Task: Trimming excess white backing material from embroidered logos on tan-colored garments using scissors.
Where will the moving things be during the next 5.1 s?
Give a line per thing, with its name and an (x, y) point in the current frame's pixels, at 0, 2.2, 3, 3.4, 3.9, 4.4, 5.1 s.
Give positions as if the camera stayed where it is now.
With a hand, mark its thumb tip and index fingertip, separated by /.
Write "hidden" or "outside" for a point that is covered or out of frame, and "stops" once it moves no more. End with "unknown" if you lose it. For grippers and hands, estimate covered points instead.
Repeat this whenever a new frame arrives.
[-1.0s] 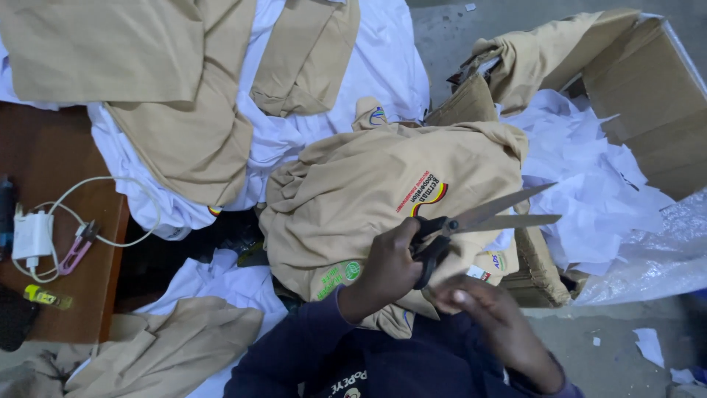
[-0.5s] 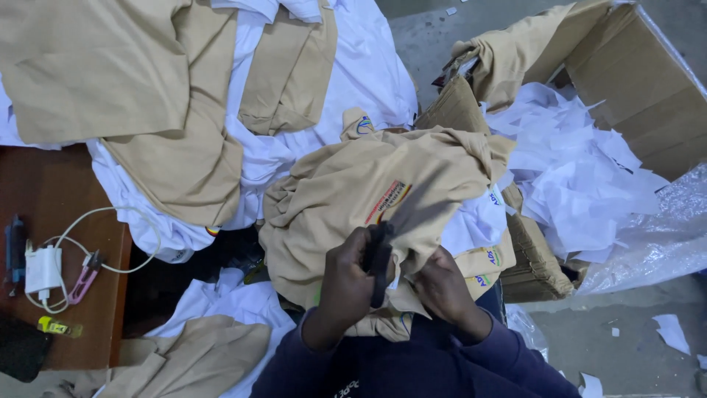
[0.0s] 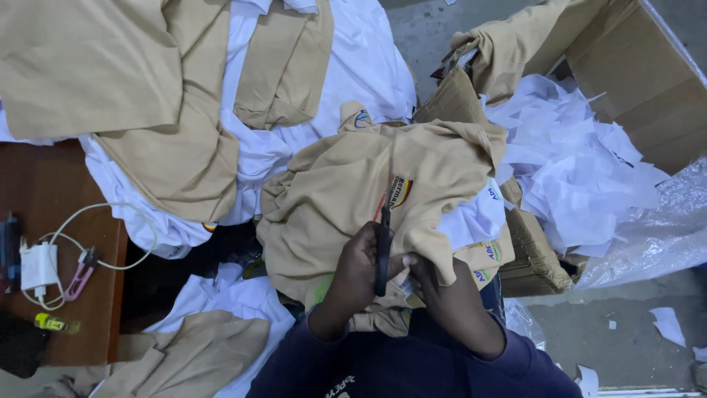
large black-handled scissors: (386, 218) (340, 199) (365, 215) (351, 208) (405, 180) (473, 225) (370, 292)
tan embroidered polo shirt: (381, 210) (345, 238) (349, 236) (353, 233) (353, 231) (355, 228) (366, 228)
white backing sheet of the German cooperation logo: hidden hidden (489, 182) (456, 230) (478, 186) (511, 200) (495, 198)
left hand: (409, 259)/(392, 241) (357, 221)/(345, 214) (393, 253)/(396, 247) (395, 262)/(373, 233) (407, 199)/(398, 192) (450, 269)/(444, 241) (352, 329)/(347, 322)
right hand: (412, 256)/(415, 271) (373, 389)/outside (555, 156)/(555, 154) (488, 211)/(502, 207) (507, 182)/(535, 180) (446, 233)/(442, 251) (479, 209)/(470, 217)

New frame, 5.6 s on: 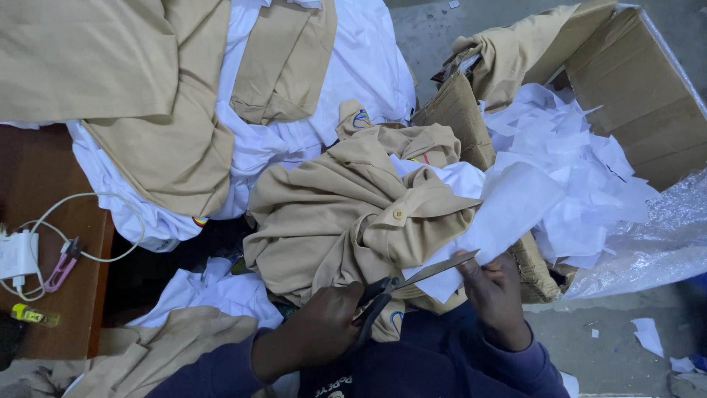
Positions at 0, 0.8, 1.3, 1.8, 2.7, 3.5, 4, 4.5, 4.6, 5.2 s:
large black-handled scissors: (389, 286) (399, 279) (407, 266) (376, 273) (358, 297) (373, 297) (392, 281) (404, 249) (411, 252) (376, 241)
tan embroidered polo shirt: (359, 227) (352, 225) (352, 219) (356, 222) (347, 230) (345, 230) (346, 227) (345, 232) (347, 236) (354, 239)
white backing sheet of the German cooperation logo: (497, 227) (490, 238) (473, 249) (469, 272) (448, 282) (435, 301) (463, 285) (505, 252) (522, 242) (504, 265)
left hand: (373, 315)/(363, 303) (398, 297)/(380, 291) (382, 308)/(380, 290) (337, 262)/(320, 260) (328, 341)/(333, 311) (341, 341)/(340, 324) (364, 318)/(356, 306) (415, 297)/(416, 271) (426, 298)/(426, 273) (425, 275)/(420, 267)
right hand: (458, 252)/(461, 286) (445, 269)/(453, 292) (426, 272)/(426, 255) (543, 271)/(456, 227) (446, 283)/(468, 228) (427, 300)/(443, 250) (459, 274)/(449, 266) (502, 251)/(533, 246) (525, 252)/(525, 235) (479, 257)/(484, 274)

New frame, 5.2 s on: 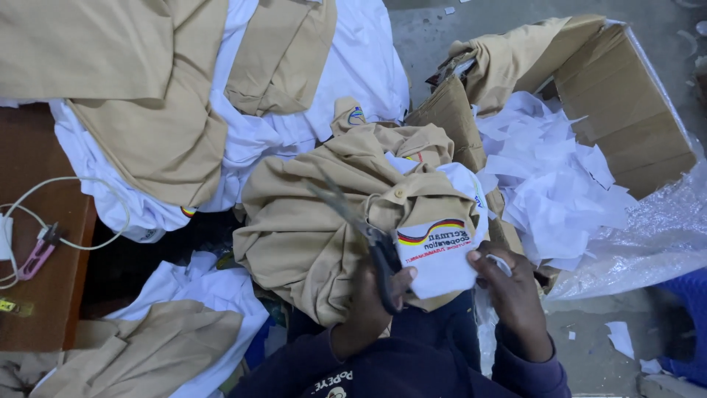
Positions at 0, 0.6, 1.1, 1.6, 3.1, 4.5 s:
large black-handled scissors: (370, 235) (358, 201) (374, 264) (336, 306) (353, 285) (334, 216)
tan embroidered polo shirt: (348, 232) (338, 228) (341, 225) (327, 222) (316, 217) (326, 212)
white backing sheet of the German cooperation logo: (495, 263) (477, 254) (420, 236) (396, 216) (392, 256) (395, 297)
left hand: (418, 270)/(413, 263) (379, 257)/(363, 248) (380, 316)/(382, 312) (323, 360)/(323, 349) (345, 325)/(338, 309) (342, 271)/(353, 244)
right hand: (471, 254)/(475, 272) (421, 278)/(427, 275) (430, 215)/(403, 208) (414, 200)/(388, 188) (395, 273)/(387, 262) (372, 262)/(396, 273)

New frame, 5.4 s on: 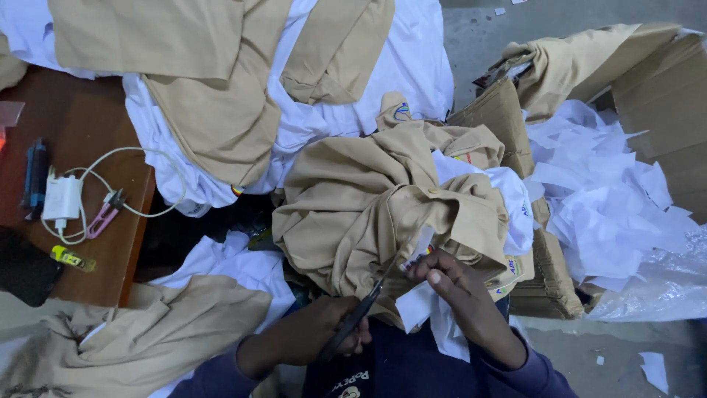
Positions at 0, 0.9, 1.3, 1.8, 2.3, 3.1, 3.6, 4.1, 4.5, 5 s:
large black-handled scissors: (379, 284) (347, 317) (351, 312) (371, 299) (433, 194) outside (301, 234) (408, 204) (395, 211) (470, 244)
tan embroidered polo shirt: (381, 221) (378, 223) (373, 219) (375, 222) (382, 224) outside hidden hidden hidden hidden
white backing sheet of the German cooperation logo: (433, 304) (424, 287) (407, 299) (397, 311) (556, 282) (657, 174) (696, 133) (679, 173) stops
white embroidered polo shirt: (510, 205) (510, 205) (510, 205) (510, 205) (510, 205) (510, 205) (510, 205) (425, 226) (424, 239) (412, 230)
left hand: (362, 340)/(364, 334) (309, 361)/(308, 356) (323, 356)/(319, 348) (352, 332)/(352, 315) (415, 231)/(400, 189) outside (321, 262)/(314, 256) (423, 252)/(412, 238) (410, 248)/(394, 238) (503, 306)/(475, 260)
right hand: (431, 271)/(416, 278) (429, 261)/(419, 269) (408, 282)/(396, 278) (393, 297)/(383, 300) (586, 248)/(576, 248) (493, 133)/(482, 129) outside (419, 272)/(417, 268) (557, 229)/(575, 244) (492, 300)/(473, 299)

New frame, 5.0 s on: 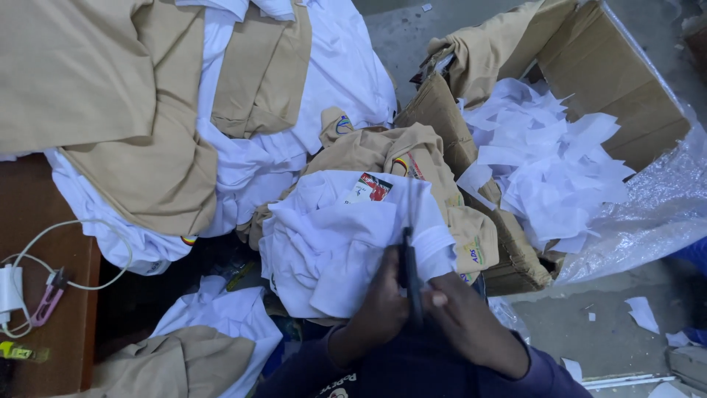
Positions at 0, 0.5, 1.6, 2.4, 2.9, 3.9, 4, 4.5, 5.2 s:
large black-handled scissors: (408, 243) (412, 261) (395, 247) (347, 194) (327, 188) (358, 305) (361, 288) (363, 266) (349, 272)
white embroidered polo shirt: (353, 241) (349, 247) (350, 244) (333, 240) (347, 233) (324, 233) (318, 232) stops
white backing sheet of the ADS logo: hidden hidden (428, 228) (408, 240) (447, 202) (425, 177) (420, 181) (421, 207) (422, 239)
left hand: (445, 297)/(418, 257) (412, 323)/(425, 280) (434, 290)/(418, 251) (377, 234)/(359, 219) (364, 229)/(353, 222) (352, 350)/(348, 337) (357, 335)/(354, 320) (372, 298)/(359, 288) (314, 308)/(315, 297)
right hand: (432, 294)/(423, 295) (416, 253)/(407, 255) (457, 235)/(456, 212) (492, 223)/(486, 212) (428, 211)/(455, 214) (427, 209)/(430, 189) (400, 228)/(411, 213) (406, 257)/(419, 241) (469, 247)/(414, 221)

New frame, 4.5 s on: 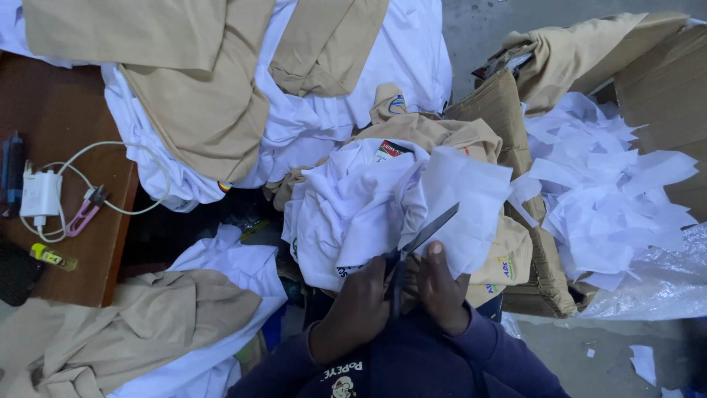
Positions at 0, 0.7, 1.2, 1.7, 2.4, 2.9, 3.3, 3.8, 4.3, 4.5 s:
large black-handled scissors: (400, 255) (383, 258) (380, 260) (390, 273) (391, 265) (375, 281) (378, 297) (382, 296) (389, 291) (387, 288)
white embroidered polo shirt: (359, 212) (366, 208) (366, 210) (362, 211) (363, 210) (373, 210) (381, 211) (371, 210) stops
white backing sheet of the ADS logo: (464, 208) (464, 241) (449, 245) (484, 236) (472, 256) (477, 259) (521, 261) (473, 254) (464, 268) (444, 287)
left hand: (402, 290)/(391, 276) (341, 285)/(345, 275) (360, 299)/(352, 283) (373, 319)/(374, 298) (383, 306)/(375, 294) (322, 287)/(328, 289) (352, 326)/(344, 310) (365, 333)/(364, 316) (366, 334)/(362, 326) (370, 325)/(365, 314)
right hand: (437, 254)/(452, 241) (516, 262)/(458, 221) (427, 266)/(438, 219) (455, 264)/(463, 226) (440, 284)/(441, 267) (511, 246)/(454, 224) (494, 257)/(448, 249) (477, 256)/(441, 253) (481, 244)/(444, 242) (481, 240)/(436, 239)

